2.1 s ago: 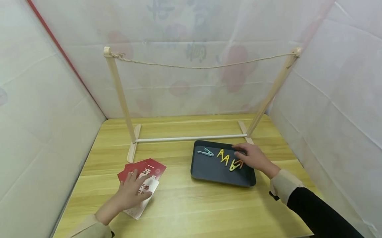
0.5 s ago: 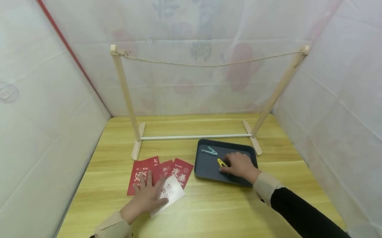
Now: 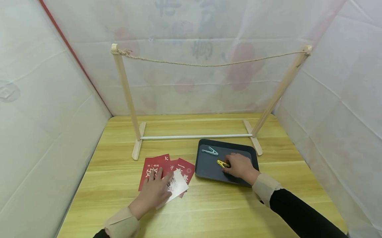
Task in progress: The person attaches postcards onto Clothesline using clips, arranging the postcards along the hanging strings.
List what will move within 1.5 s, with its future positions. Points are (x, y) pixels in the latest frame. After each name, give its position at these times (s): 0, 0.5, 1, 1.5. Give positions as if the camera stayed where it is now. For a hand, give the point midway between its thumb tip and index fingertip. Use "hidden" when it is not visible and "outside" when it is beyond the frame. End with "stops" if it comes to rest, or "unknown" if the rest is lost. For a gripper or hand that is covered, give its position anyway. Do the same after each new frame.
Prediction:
pale pink postcard: (172, 188) (170, 185) (169, 192) (165, 180)
yellow clothespin: (222, 163) (219, 157) (219, 151) (216, 143)
left hand: (173, 186) (169, 185) (167, 183) (162, 167)
right hand: (229, 170) (225, 161) (220, 154) (215, 141)

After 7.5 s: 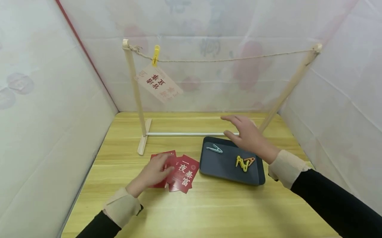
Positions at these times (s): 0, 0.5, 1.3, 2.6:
red postcard reading 一夜暴富: (184, 173) (185, 173) (181, 174) (172, 171)
yellow clothespin: (239, 161) (239, 161) (230, 158) (228, 158)
left hand: (175, 162) (184, 179) (178, 187) (171, 170)
right hand: (225, 125) (235, 155) (232, 170) (232, 162)

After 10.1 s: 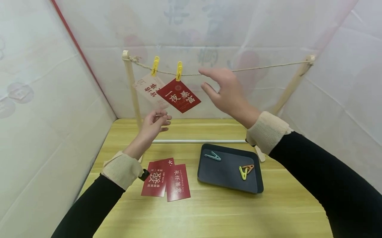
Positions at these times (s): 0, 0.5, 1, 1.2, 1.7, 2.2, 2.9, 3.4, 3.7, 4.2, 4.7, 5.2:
red postcard reading 永怀善意: (178, 182) (178, 182) (178, 182) (178, 182) (178, 182) (180, 181) (176, 177) (176, 177) (177, 177) (173, 171) stops
red postcard reading 大吉大利: (169, 167) (169, 167) (169, 167) (169, 167) (169, 167) (169, 167) (173, 161) (175, 161) (177, 160) (178, 182) stops
pale lime-yellow clothespin: (244, 173) (244, 173) (244, 173) (244, 173) (241, 173) (236, 168) (233, 174) stops
orange clothespin: (248, 168) (248, 168) (248, 168) hidden hidden hidden (249, 175) (248, 175) (245, 173) (238, 164) (243, 172) (242, 171)
left hand: (168, 115) (163, 133) (166, 160) (163, 170) (166, 177) (174, 174) (174, 172) (173, 173) (174, 173) (172, 166) (168, 164) (168, 162)
right hand: (203, 75) (227, 99) (222, 147) (234, 167) (244, 176) (241, 173) (250, 176) (251, 179) (247, 174) (244, 163) (244, 169) (241, 161)

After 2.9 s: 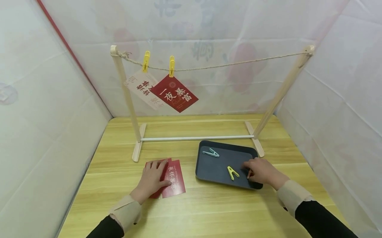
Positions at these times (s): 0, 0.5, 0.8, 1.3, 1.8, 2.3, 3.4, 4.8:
red postcard reading 永怀善意: (173, 178) (173, 178) (173, 178) (169, 172) (169, 172) (169, 169) (181, 158) (191, 132)
red postcard reading 大吉大利: (167, 161) (168, 161) (170, 161) (167, 185) stops
orange clothespin: (249, 174) (247, 174) (244, 171) (237, 162) (242, 171) (241, 170) (234, 145) (226, 110)
left hand: (171, 173) (171, 173) (171, 174) (169, 167) (165, 164) (165, 162) (173, 149) (179, 124)
right hand: (250, 174) (251, 177) (247, 173) (243, 161) (243, 167) (241, 160) (234, 141) (223, 105)

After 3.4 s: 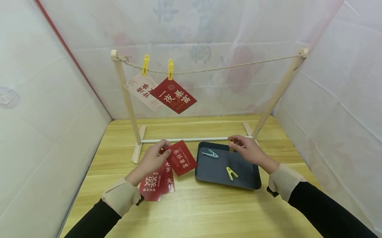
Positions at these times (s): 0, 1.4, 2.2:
red postcard reading 永怀善意: (180, 158) (189, 133) (187, 112)
orange clothespin: (232, 145) (222, 110) (205, 88)
left hand: (173, 150) (178, 125) (177, 104)
right hand: (232, 142) (221, 107) (203, 82)

